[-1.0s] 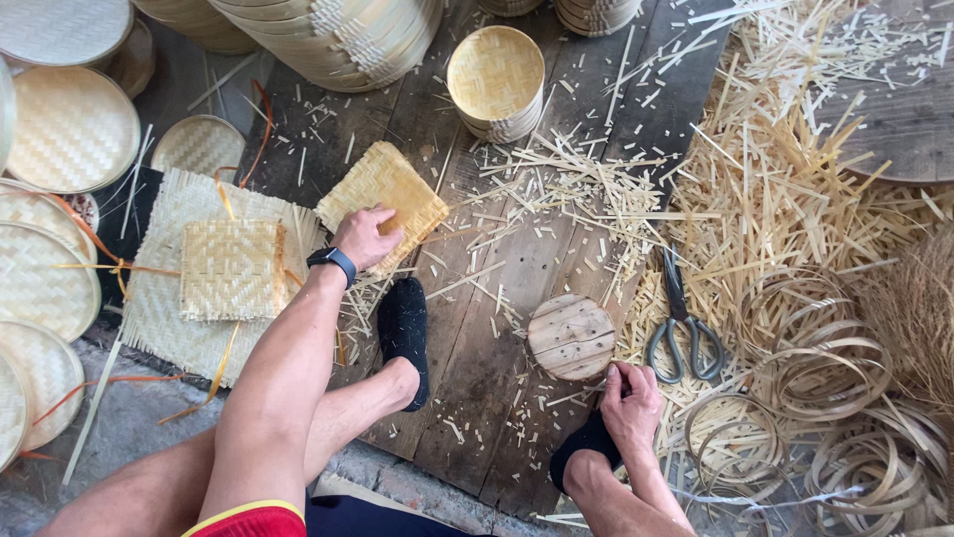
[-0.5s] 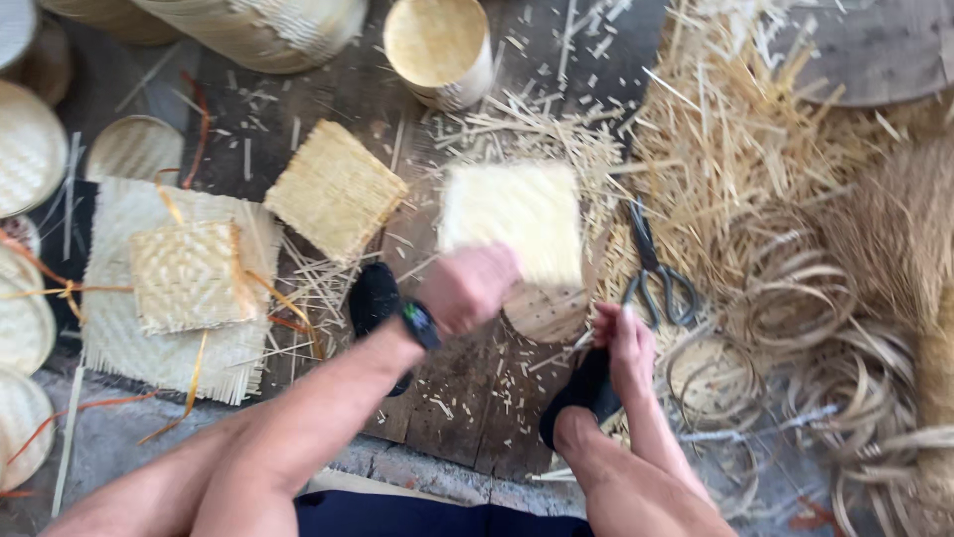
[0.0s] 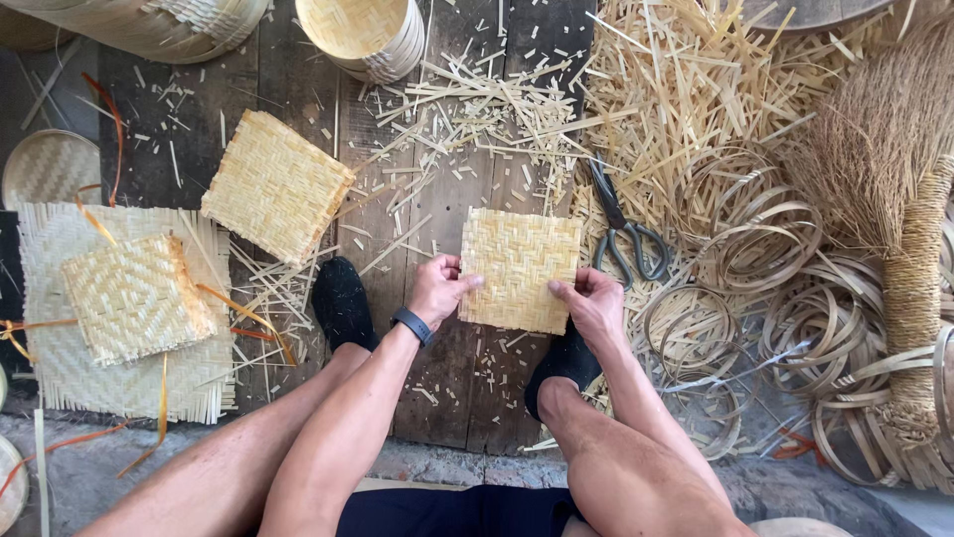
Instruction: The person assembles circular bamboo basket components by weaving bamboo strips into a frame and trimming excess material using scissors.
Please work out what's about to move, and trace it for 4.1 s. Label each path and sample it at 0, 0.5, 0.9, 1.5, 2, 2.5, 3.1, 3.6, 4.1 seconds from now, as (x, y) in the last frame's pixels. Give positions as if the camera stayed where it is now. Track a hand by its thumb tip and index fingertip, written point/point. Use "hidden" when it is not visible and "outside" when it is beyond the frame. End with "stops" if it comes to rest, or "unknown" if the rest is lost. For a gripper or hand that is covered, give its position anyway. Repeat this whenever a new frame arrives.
square woven bamboo mat: (519, 270) (521, 258) (551, 265) (513, 253) (508, 248) (515, 255) stops
single bamboo ring: hidden hidden hidden hidden hidden hidden (721, 300) (669, 304) (642, 342)
small bunch of bamboo rings: (692, 331) (692, 331) (692, 331) (692, 331) (692, 331) (755, 331) (752, 319) (775, 324) hidden
left hand: (481, 275)/(471, 262) (482, 268)/(468, 262) (532, 319)/(534, 308) (473, 266)/(463, 258) (473, 261)/(455, 243) (472, 228)/(430, 200) (714, 346)/(714, 322) (665, 289)/(675, 290) (653, 282)/(661, 301)
right hand: (552, 282)/(559, 276) (522, 300)/(526, 267) (530, 306)/(526, 276) (513, 302)/(513, 266) (663, 325)/(703, 315) (714, 357)/(726, 359) (707, 358)/(717, 345) (727, 350)/(737, 345) (676, 322)/(695, 290)

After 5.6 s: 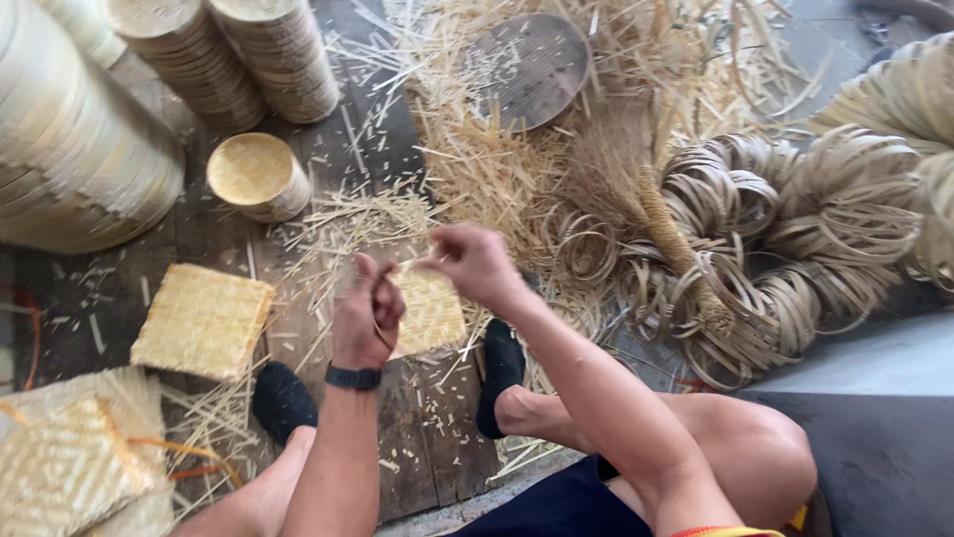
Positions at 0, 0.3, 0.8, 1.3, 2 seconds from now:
left hand: (357, 261)/(389, 277) (348, 269)/(367, 277) (372, 269)/(369, 289) (354, 279)/(362, 287) (375, 316)/(369, 309)
right hand: (423, 263)/(431, 239) (458, 241)/(440, 256) (442, 262)/(467, 287) (442, 280)/(441, 281) (441, 288)/(445, 282)

